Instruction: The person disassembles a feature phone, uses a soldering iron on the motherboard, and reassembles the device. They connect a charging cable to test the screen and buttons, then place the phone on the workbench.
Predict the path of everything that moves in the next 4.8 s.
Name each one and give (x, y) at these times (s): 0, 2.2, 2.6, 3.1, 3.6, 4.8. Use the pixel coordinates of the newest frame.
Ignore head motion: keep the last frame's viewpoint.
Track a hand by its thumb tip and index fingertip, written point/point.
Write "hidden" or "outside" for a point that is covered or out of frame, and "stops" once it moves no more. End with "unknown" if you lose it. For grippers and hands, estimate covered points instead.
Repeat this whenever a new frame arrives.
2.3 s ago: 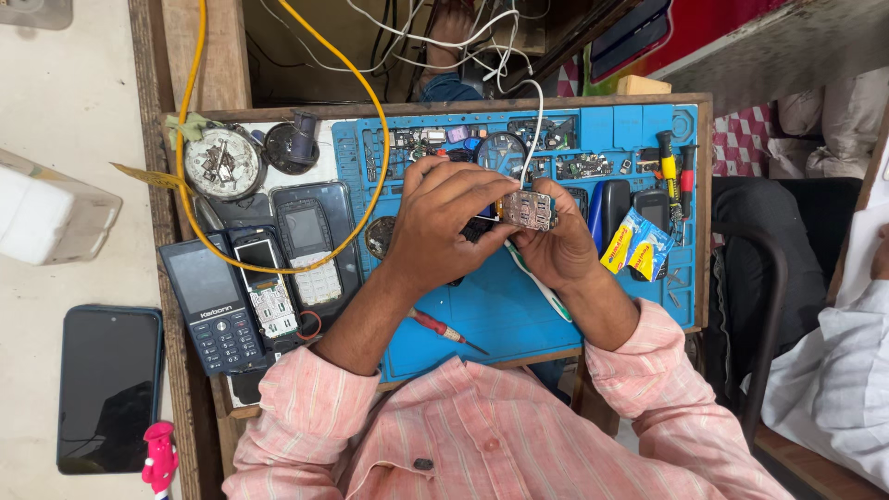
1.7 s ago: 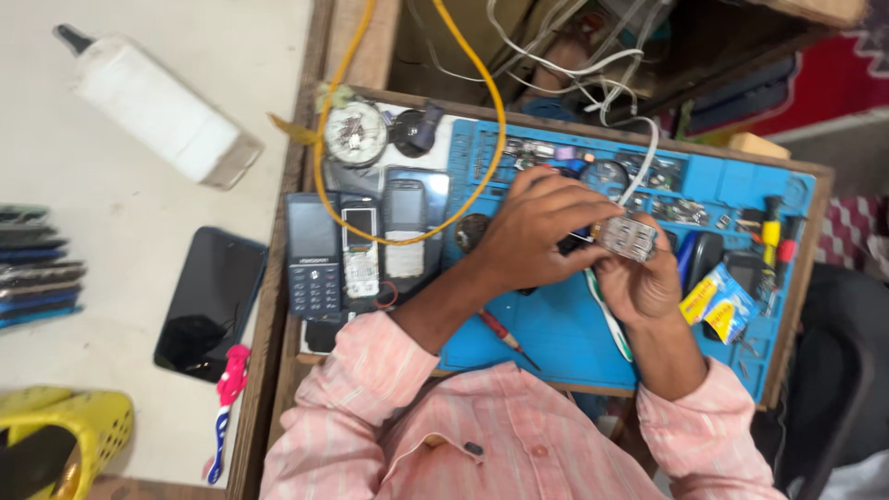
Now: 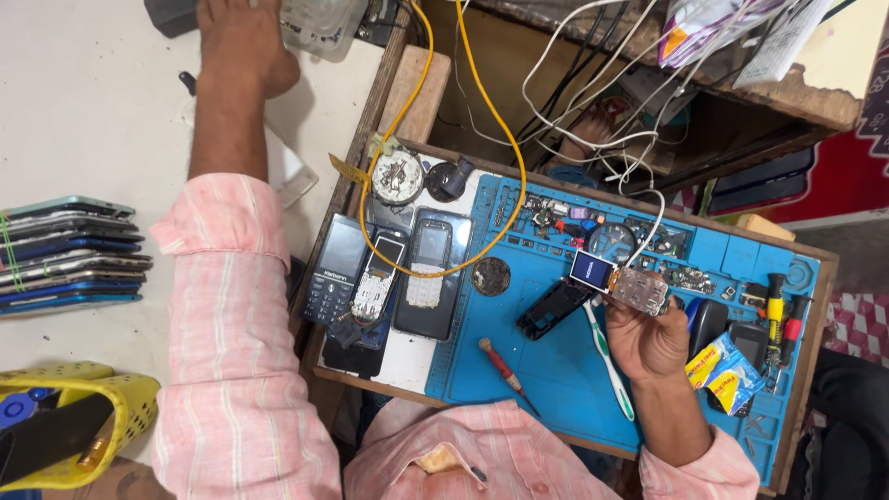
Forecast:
phone motherboard with screen: (621, 282) (632, 282) (633, 289) (663, 306) (642, 288) (634, 296)
left hand: (278, 58)/outside (344, 74)/(332, 17) (551, 448)/(629, 414) (619, 300)/(669, 269) (596, 310)/(643, 254) (622, 308)/(651, 272)
right hand: (661, 309)/(645, 285) (676, 310)/(653, 282) (682, 314)/(663, 291) (689, 323)/(661, 291) (669, 308)/(655, 292) (653, 312)/(650, 315)

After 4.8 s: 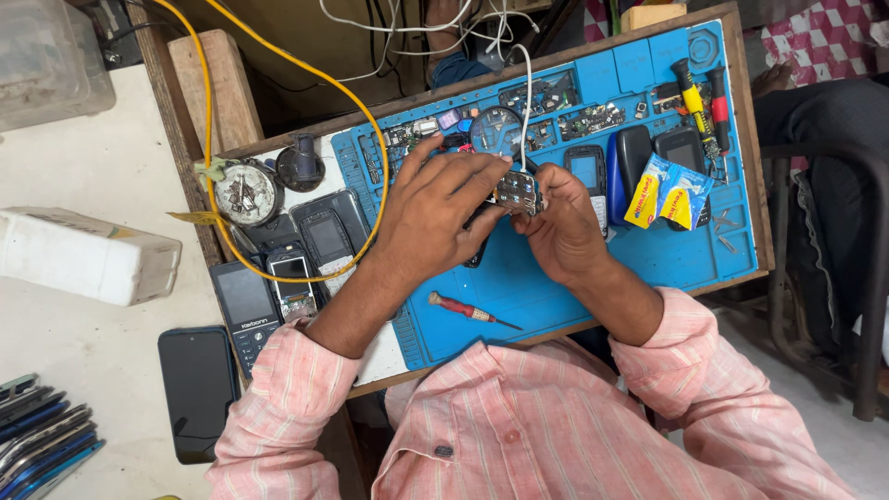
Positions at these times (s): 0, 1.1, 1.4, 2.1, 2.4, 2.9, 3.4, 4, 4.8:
left hand: (502, 212)/(506, 163) (498, 185)/(510, 172) (503, 182)/(504, 178) (508, 184)/(509, 174) (503, 181)/(506, 171) stops
right hand: (540, 194)/(542, 196) (560, 195)/(532, 175) (563, 195)/(532, 173) (566, 195)/(537, 174) (570, 193)/(536, 175) (567, 194)/(533, 170) stops

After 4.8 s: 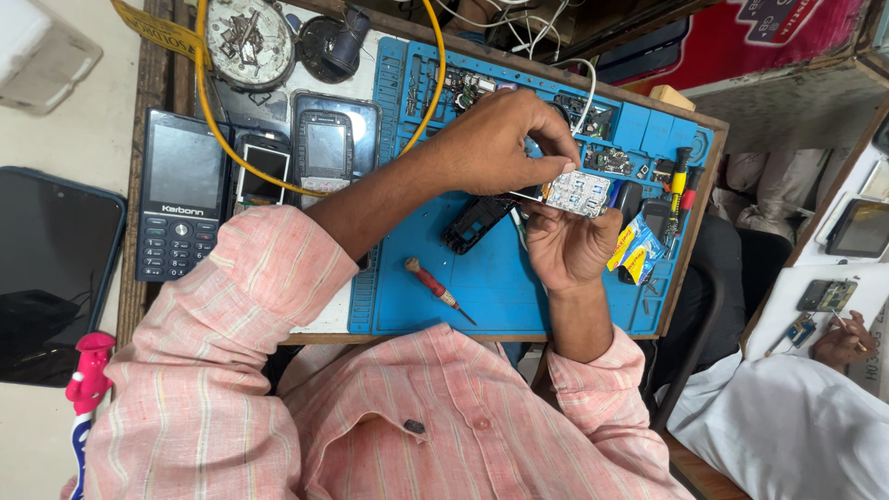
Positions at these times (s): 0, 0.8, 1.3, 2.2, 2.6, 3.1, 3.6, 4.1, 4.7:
phone motherboard with screen: (565, 190) (569, 193) (573, 191) (571, 195) (569, 195) (572, 195) (565, 207) (557, 227) (549, 238)
left hand: (565, 170)/(569, 162) (570, 174)/(569, 163) (575, 169)/(575, 160) (578, 176)/(572, 167) (577, 180)/(570, 174) (585, 163)/(592, 142) (546, 305)/(541, 285) (557, 254)/(561, 262) (553, 262)/(550, 261)
right hand: (597, 211)/(571, 171) (604, 210)/(575, 172) (606, 209)/(578, 171) (602, 210)/(575, 174) (601, 211)/(573, 171) (606, 216)/(578, 174) (613, 240)/(583, 202) (586, 267)/(583, 241) (561, 281)/(579, 235)

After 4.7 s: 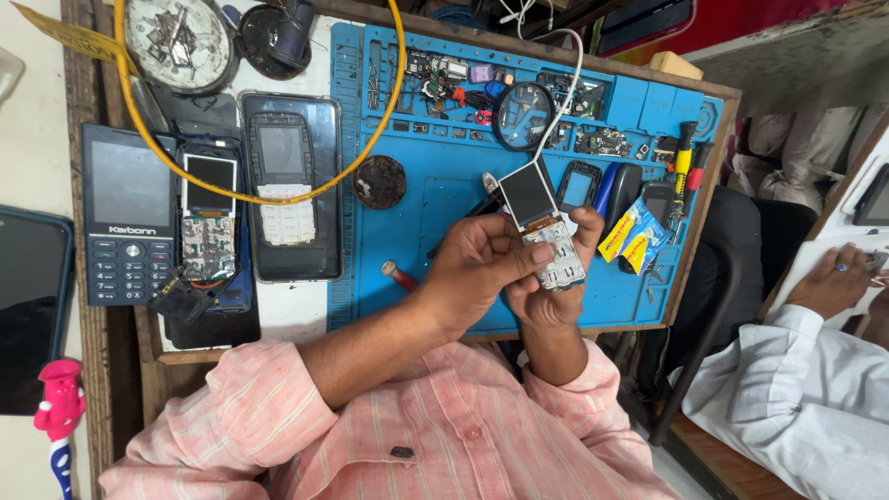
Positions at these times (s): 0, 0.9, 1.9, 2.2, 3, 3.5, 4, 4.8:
phone motherboard with screen: (542, 225) (530, 256) (525, 244) (521, 240) (515, 237) (513, 235) (511, 234) (517, 230)
phone battery with white label: hidden (530, 238) (528, 199) (497, 169) stops
left hand: (544, 254)/(543, 252) (511, 273)/(499, 260) (500, 263)/(491, 210) (506, 264)/(508, 231) (505, 257)/(502, 246) (506, 254)/(505, 238) (502, 250)/(500, 239) (495, 225)/(503, 226)
right hand: (556, 272)/(577, 217) (538, 254)/(560, 234) (549, 226)/(563, 209) (543, 222)/(554, 206) (518, 238)/(534, 195) (529, 236)/(533, 210) (522, 234)/(528, 214) (548, 240)/(563, 187)

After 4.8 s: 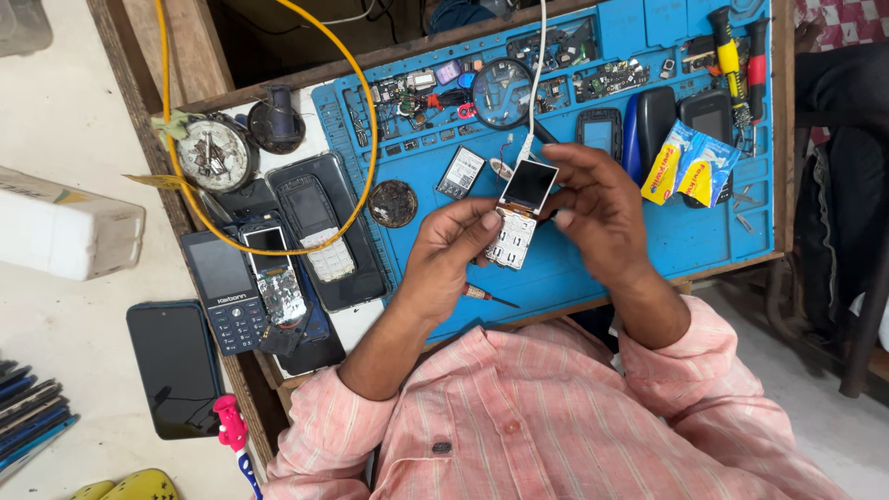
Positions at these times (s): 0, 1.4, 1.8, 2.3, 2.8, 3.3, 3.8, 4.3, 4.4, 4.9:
phone motherboard with screen: (520, 212) (504, 217) (506, 218) (506, 216) (480, 194) (468, 197) (470, 206) (478, 208) stops
left hand: (494, 215)/(513, 210) (501, 258)/(486, 203) (496, 259)/(481, 203) (492, 251)/(481, 203) (483, 231)/(473, 193) (457, 212)/(476, 201) (464, 221)/(478, 203) (472, 228)/(483, 207) stops
right hand: (552, 213)/(550, 153) (541, 197)/(540, 171) (544, 203)/(542, 173) (546, 205)/(546, 164) (547, 220)/(552, 168) (525, 217)/(528, 180) (506, 210)/(503, 189) (510, 208)/(508, 193) (510, 208)/(508, 194) (508, 214)/(507, 206)

